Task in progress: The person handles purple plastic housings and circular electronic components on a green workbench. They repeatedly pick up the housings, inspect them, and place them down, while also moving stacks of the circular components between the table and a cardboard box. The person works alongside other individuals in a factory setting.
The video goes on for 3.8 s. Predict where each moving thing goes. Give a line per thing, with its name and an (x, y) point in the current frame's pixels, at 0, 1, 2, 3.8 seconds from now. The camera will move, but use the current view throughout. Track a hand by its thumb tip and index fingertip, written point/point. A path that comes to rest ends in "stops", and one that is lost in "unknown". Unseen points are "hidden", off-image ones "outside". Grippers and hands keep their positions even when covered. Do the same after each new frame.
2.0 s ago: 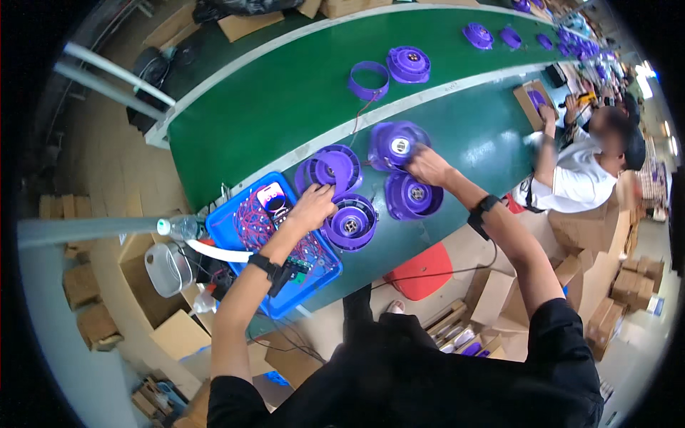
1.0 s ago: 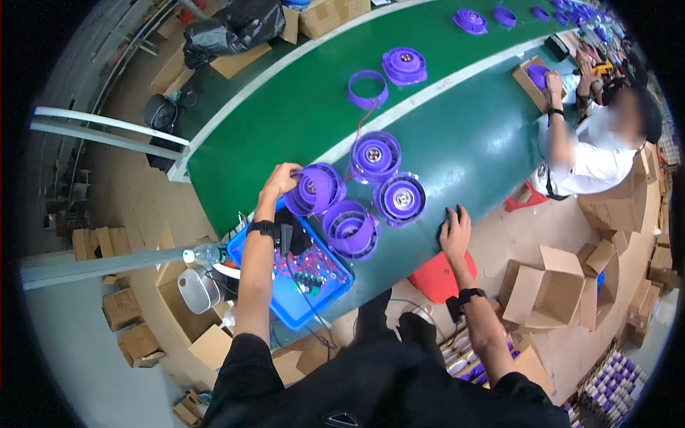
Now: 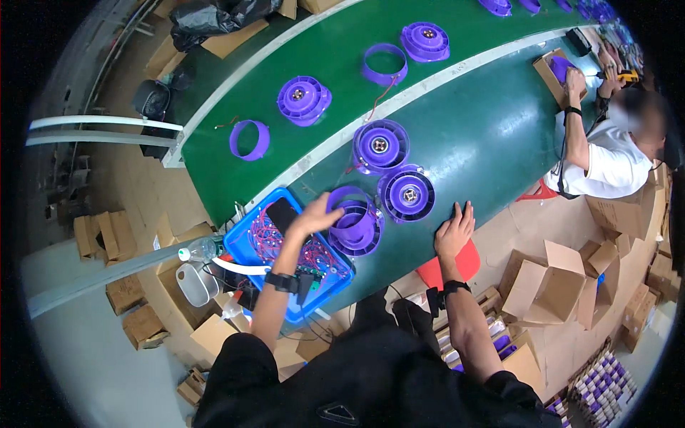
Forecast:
pair of purple housings: hidden outside outside (524, 322)
left hand: (341, 211)/(335, 194) (455, 281)/(462, 273) (502, 322)/(502, 318) (431, 276)/(436, 268)
right hand: (451, 220)/(459, 203) (473, 388)/(472, 385) outside (525, 330)/(530, 318)

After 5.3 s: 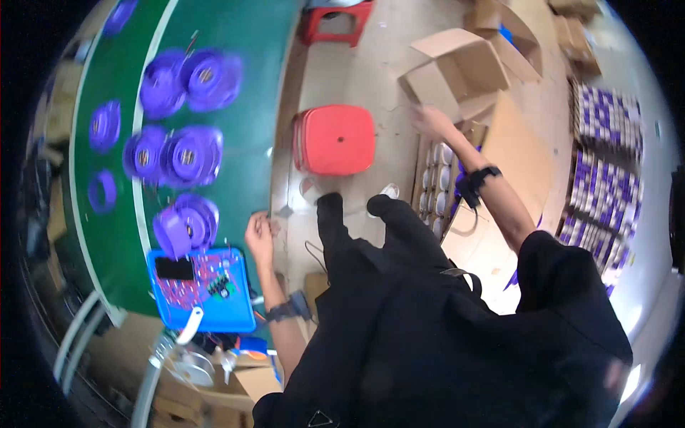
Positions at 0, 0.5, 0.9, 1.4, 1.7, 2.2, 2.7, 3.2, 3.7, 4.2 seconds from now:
large flat cardboard sheet: (505, 198) (485, 203) (479, 197) (526, 215) (564, 177) (573, 82) (575, 97) (590, 94) (581, 48) (541, 3)
left hand: (264, 219)/(267, 215) (328, 163)/(327, 162) (432, 133)/(427, 131) (492, 132)/(488, 132) (532, 105)/(528, 105) (469, 5)/(464, 5) (465, 17)/(465, 16) (525, 32)/(524, 36) (516, 4)/(514, 8) outside
right hand: (412, 124)/(410, 114) (461, 297)/(454, 295) (421, 290)/(413, 284) (471, 311)/(465, 307) (511, 303)/(506, 303) (559, 205)/(557, 203) (576, 186)/(578, 194) (577, 148)/(580, 164) (591, 71)/(594, 80) (553, 7)/(550, 9)

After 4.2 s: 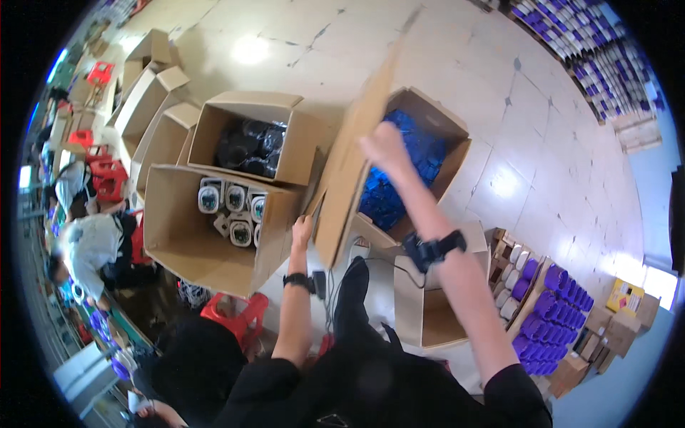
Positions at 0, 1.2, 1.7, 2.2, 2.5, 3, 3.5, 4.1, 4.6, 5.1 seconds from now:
large flat cardboard sheet: (351, 160) (407, 199) (407, 199) (407, 199) (407, 199) (407, 199) (407, 199) (407, 199) (407, 199) hidden
pair of purple housings: hidden (509, 363) (509, 363) (509, 363) (510, 362) (505, 361) (502, 359) (495, 364) (493, 378) (530, 387)
pair of purple housings: hidden hidden (529, 365) (529, 365) (529, 365) (529, 362) (521, 358) (518, 363) (517, 379) outside
left hand: (310, 215)/(307, 213) (358, 277)/(354, 275) (458, 369)/(458, 368) (489, 355)/(488, 352) (500, 365)/(495, 358) (499, 361)/(494, 357) (495, 358)/(488, 358) (485, 362)/(482, 361) (485, 371)/(489, 364) (532, 379)/(536, 376)
right hand: (364, 139)/(368, 144) (399, 380)/(396, 375) (392, 410)/(394, 406) (481, 403)/(480, 400) (511, 381)/(509, 379) (531, 365)/(530, 364) (520, 362)/(521, 362) (517, 367)/(518, 367) (515, 385)/(517, 384) outside

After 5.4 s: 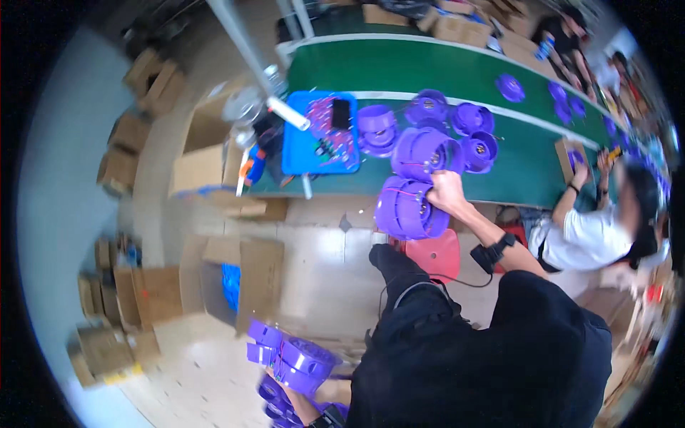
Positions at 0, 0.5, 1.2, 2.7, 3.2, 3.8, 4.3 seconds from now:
pair of purple housings: (291, 356) (289, 154) (378, 79) (348, 60) stops
pair of purple housings: (420, 182) (525, 204) (511, 211) (514, 221) (511, 215) (512, 217) (505, 214)
purple plastic ring: hidden hidden (378, 57) (360, 85) (292, 87) (335, 66) (335, 66)
purple plastic ring: hidden hidden hidden (398, 53) (398, 53) (402, 53) (441, 47)
left hand: (313, 347)/(304, 342) (279, 162)/(278, 146) (373, 78)/(375, 77) (345, 84)/(344, 85) (284, 91)/(276, 95) (406, 65)/(404, 53) (446, 60)/(440, 57)
right hand: (432, 191)/(434, 186) (528, 206)/(530, 214) (511, 212)/(517, 219) (516, 223)/(519, 231) (514, 215)/(518, 224) (513, 220)/(517, 227) (507, 216)/(510, 223)

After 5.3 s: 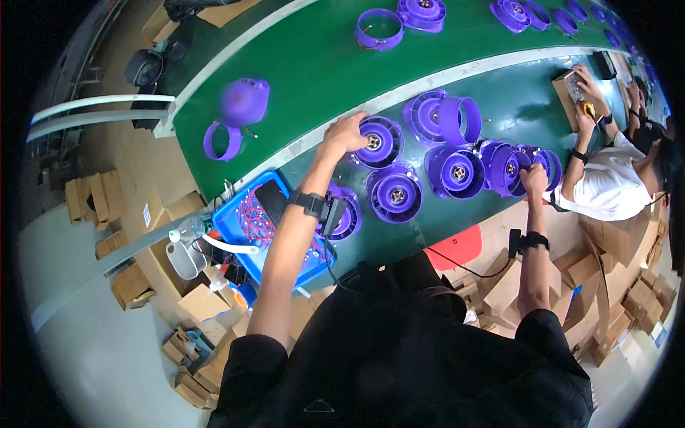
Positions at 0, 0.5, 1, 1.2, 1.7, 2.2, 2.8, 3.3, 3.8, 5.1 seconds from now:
purple motor housing: (377, 141) (310, 159) stops
pair of purple housings: (446, 143) (446, 143) (441, 136) (414, 138) (377, 139) stops
pair of purple housings: (520, 169) (522, 137) (489, 127) (474, 129) (458, 124) (460, 125) (460, 116) (471, 131) stops
purple plastic ring: (459, 120) (459, 120) (459, 120) (429, 128) (413, 131) (397, 118) (374, 137) (406, 144) stops
left hand: (366, 140)/(364, 116) (295, 158)/(293, 132) (399, 134)/(412, 116) (365, 144)/(378, 126) (367, 132)/(361, 118) (369, 110)/(372, 92) (350, 126)/(347, 109) (343, 204)/(349, 194) (352, 256)/(351, 250) (389, 392)/(384, 393)
right hand: (521, 170)/(530, 167) (527, 141)/(531, 136) (495, 134)/(492, 129) (482, 134)/(477, 130) (468, 135)/(455, 117) (455, 125)/(449, 107) (436, 112)/(437, 100) (474, 202)/(476, 195) (399, 363)/(398, 360) (375, 373)/(375, 373)

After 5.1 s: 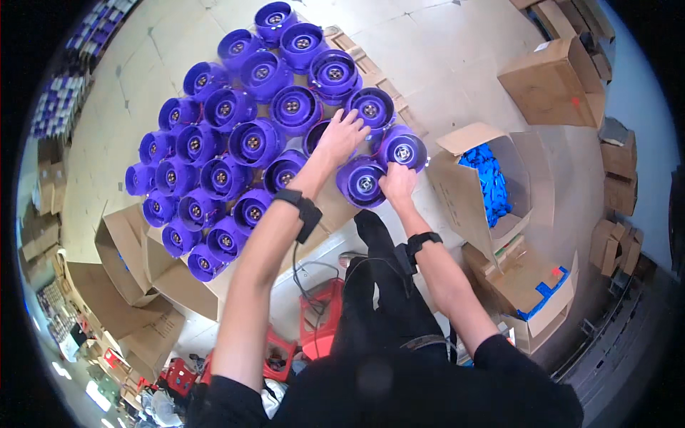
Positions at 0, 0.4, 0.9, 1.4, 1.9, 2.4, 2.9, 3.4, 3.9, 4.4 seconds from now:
pair of purple housings: (382, 166) (387, 166) (388, 166) (436, 176) (313, 226) (283, 418) outside outside outside outside
pair of purple housings: (348, 123) (354, 130) (352, 134) (360, 130) (258, 339) (364, 408) (355, 411) (334, 414) (351, 416) (348, 415)
left hand: (354, 139)/(364, 130) (348, 133)/(362, 126) (351, 137)/(349, 139) (347, 140)/(357, 127) (262, 365)/(247, 358) (365, 422)/(358, 423) (362, 426)/(359, 426) (335, 425)/(336, 425) outside (346, 403)/(347, 403)
right hand: (387, 176)/(388, 174) (385, 182)/(386, 177) (389, 180)/(389, 173) (453, 186)/(452, 179) (333, 180)/(320, 173) (276, 391)/(274, 396) (292, 420)/(297, 422) (280, 418)/(288, 420) outside (325, 426)/(332, 426)

